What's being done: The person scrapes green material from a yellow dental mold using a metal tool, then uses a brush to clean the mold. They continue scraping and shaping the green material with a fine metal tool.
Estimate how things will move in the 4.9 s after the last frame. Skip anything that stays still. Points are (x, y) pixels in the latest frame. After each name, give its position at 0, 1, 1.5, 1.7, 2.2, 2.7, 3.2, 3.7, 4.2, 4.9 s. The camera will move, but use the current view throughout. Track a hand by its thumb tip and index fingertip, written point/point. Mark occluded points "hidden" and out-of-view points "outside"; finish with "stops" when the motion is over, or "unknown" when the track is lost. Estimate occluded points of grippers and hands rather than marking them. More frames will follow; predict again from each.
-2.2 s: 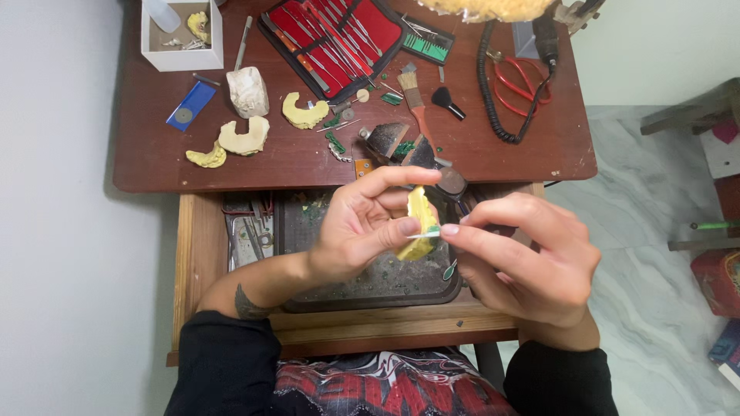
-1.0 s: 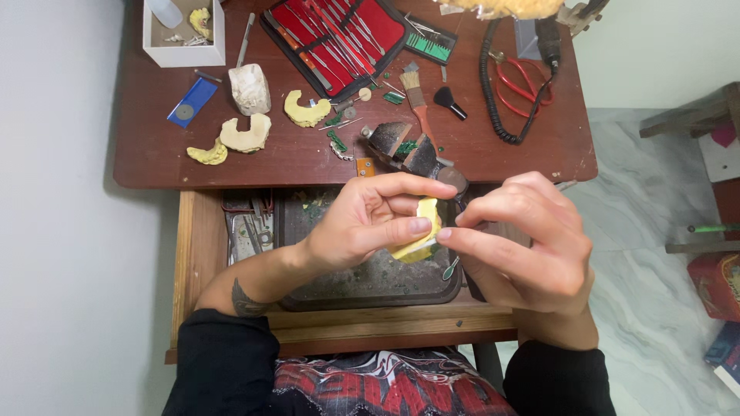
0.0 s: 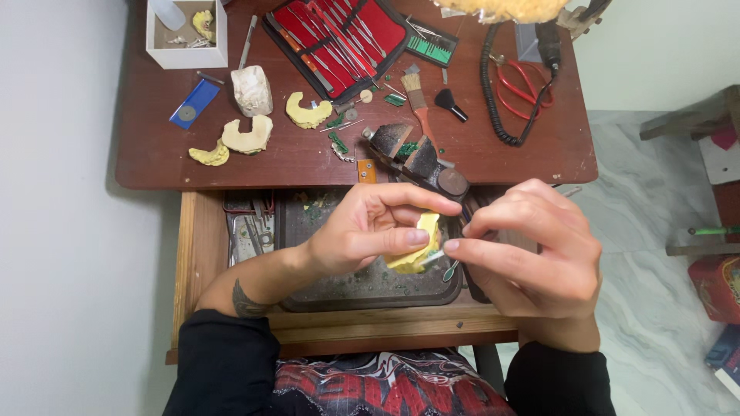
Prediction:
fine metal carving tool: (466, 240) (453, 242) (451, 244) (452, 244) (451, 244) (495, 215) (466, 227) (468, 237) (451, 253) (450, 255)
left hand: (426, 238)/(456, 209) (423, 245)/(454, 215) (425, 246)/(454, 216) (422, 246)/(453, 215) (422, 245)/(454, 217) (405, 235)/(435, 197) (408, 232)/(433, 197) (403, 232)/(438, 204) (410, 245)/(440, 211) (412, 252)/(443, 219)
right hand: (466, 244)/(449, 245) (449, 251)/(437, 247) (447, 258)/(433, 251) (448, 256)/(435, 252) (446, 255)/(435, 253) (485, 216)/(476, 232) (460, 216)/(429, 237) (481, 240)/(477, 238) (453, 256)/(437, 256) (455, 256)/(439, 262)

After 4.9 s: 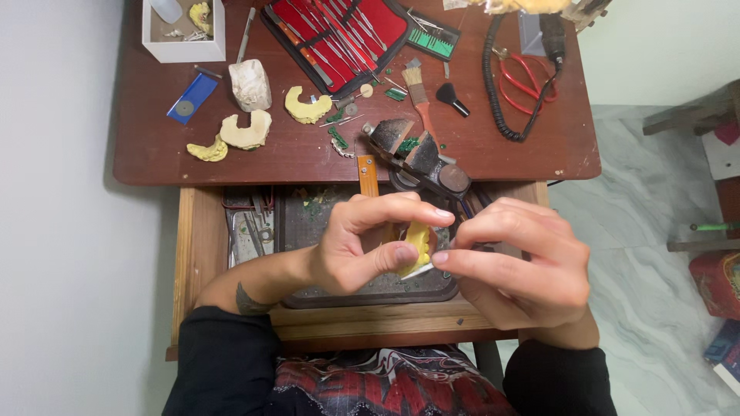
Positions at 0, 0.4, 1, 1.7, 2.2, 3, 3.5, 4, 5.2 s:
fine metal carving tool: (452, 254) (459, 252) (477, 236) (456, 243) (454, 244) (455, 241) (452, 239) (451, 236) (462, 233)
left hand: (414, 251)/(445, 217) (412, 248)/(443, 214) (413, 233)/(427, 200) (425, 224)/(436, 206) (431, 228)/(442, 213) (433, 232)/(442, 219) (434, 233)/(444, 219) (431, 233)/(440, 217) (422, 234)/(438, 209)
right hand: (457, 255)/(441, 261) (462, 249)/(445, 258) (484, 229)/(481, 230) (454, 246)/(439, 246) (456, 251)/(438, 247) (454, 248)/(440, 247) (453, 250)/(436, 246) (455, 243)/(435, 243) (469, 238)/(454, 232)

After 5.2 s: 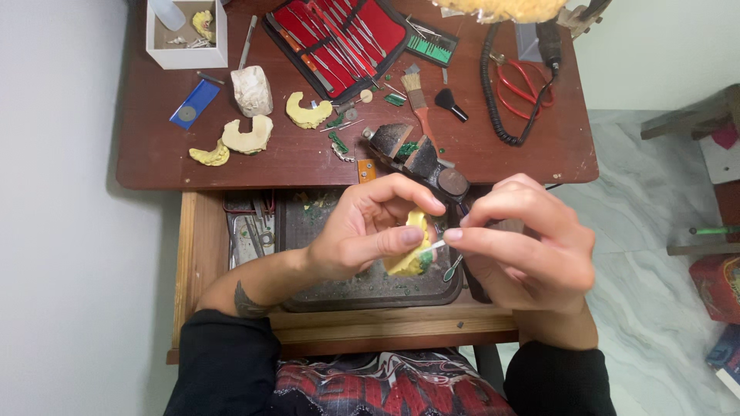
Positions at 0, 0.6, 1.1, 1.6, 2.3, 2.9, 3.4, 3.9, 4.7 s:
yellow dental mold with green wax: (413, 247) (416, 250) (418, 249) (419, 248) (419, 242) (430, 241) (435, 228) (432, 220) (428, 217)
fine metal carving tool: (460, 235) (451, 245) (450, 247) (455, 244) (456, 244) (474, 245) (464, 239) stops
left hand: (421, 236)/(437, 211) (425, 238)/(445, 212) (423, 242)/(442, 213) (423, 243)/(441, 213) (420, 248)/(427, 217) (425, 264)/(404, 243) (427, 262)/(408, 253) (421, 252)/(408, 254) (426, 250)/(413, 256)
right hand: (466, 240)/(452, 233) (451, 256)/(434, 249) (454, 253)/(433, 251) (460, 244)/(441, 248) (454, 248)/(439, 248) (479, 240)/(473, 241) (466, 244)/(448, 242) (463, 237)/(447, 238) (462, 239)/(453, 232)

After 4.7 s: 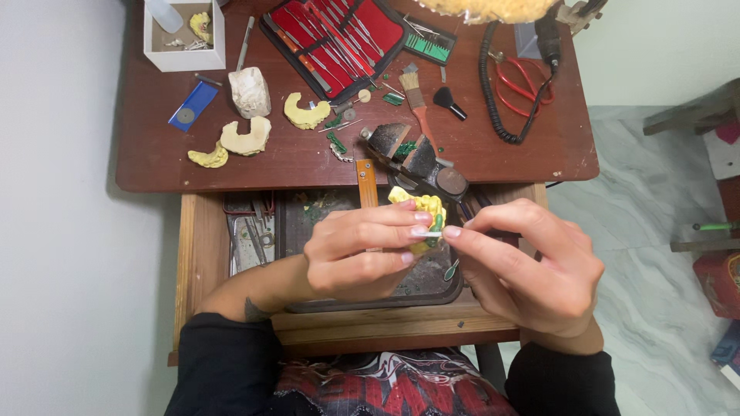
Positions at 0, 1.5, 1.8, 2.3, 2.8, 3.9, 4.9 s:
yellow dental mold with green wax: (425, 217) (421, 211) (422, 211) (428, 233) (428, 249) (433, 266) (429, 269)
fine metal carving tool: (461, 233) (454, 236) (454, 233) (470, 236) (472, 248) (460, 246) (462, 248)
left hand: (424, 251)/(410, 257) (418, 248)/(406, 251) (420, 246)/(406, 252) (427, 260)/(405, 257) (425, 265)/(399, 244) (421, 275)/(399, 241) (418, 281)/(395, 243)
right hand: (459, 240)/(450, 233) (453, 242)/(440, 237) (454, 238)/(441, 235) (480, 241)/(477, 230) (474, 242)/(460, 249) (465, 251)/(444, 252) (465, 251)/(448, 254)

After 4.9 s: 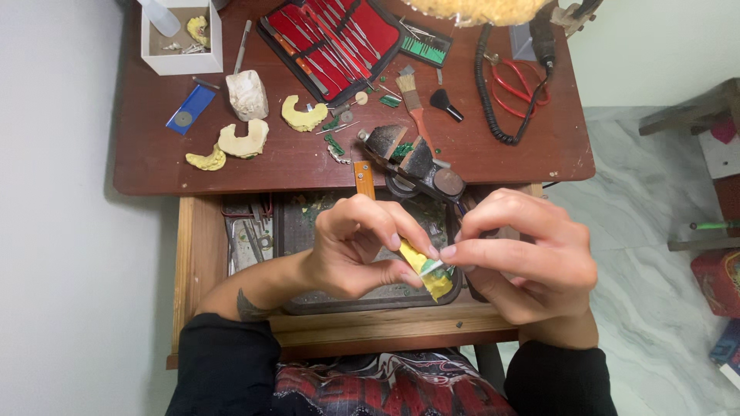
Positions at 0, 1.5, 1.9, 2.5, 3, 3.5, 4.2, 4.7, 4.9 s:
fine metal carving tool: (459, 247) (456, 256) (458, 258) (456, 258) (461, 257) (465, 263) (468, 260) (463, 265) (459, 263)
right hand: (462, 251)/(444, 254) (461, 258)/(439, 265) (465, 260)/(446, 263) (464, 250)/(441, 261) (466, 262)/(449, 261) (465, 269)/(449, 267) (464, 263)/(450, 270) (467, 267)/(445, 270) (461, 270)/(445, 268)

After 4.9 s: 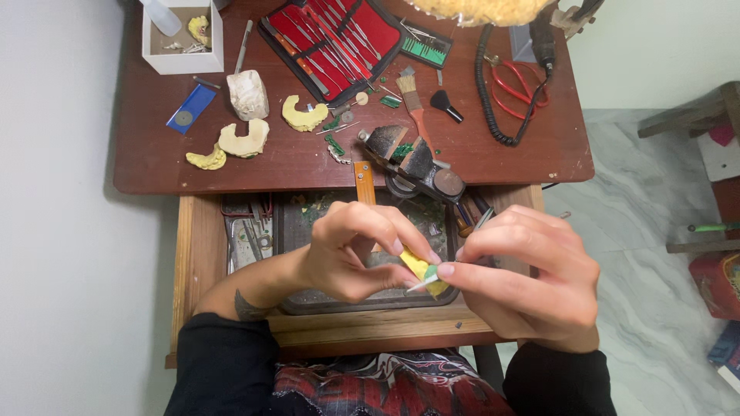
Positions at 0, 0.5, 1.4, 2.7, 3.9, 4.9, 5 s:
yellow dental mold with green wax: (424, 272) (416, 249) (414, 243) (410, 245) (421, 261) (407, 245) (409, 248)
fine metal carving tool: (458, 263) (456, 250) (454, 239) (453, 236) (484, 212) (465, 245) (459, 249)
left hand: (415, 284)/(398, 249) (429, 269)/(384, 244) (428, 263)/(382, 230) (425, 267)/(378, 229) (414, 280)/(377, 241) (397, 246)/(398, 201) (400, 250)/(398, 204)
right hand: (459, 270)/(443, 268) (453, 254)/(436, 251) (459, 242)/(439, 243) (457, 238)/(440, 236) (488, 201)/(467, 216) (465, 243)/(453, 249) (456, 252)/(445, 254)

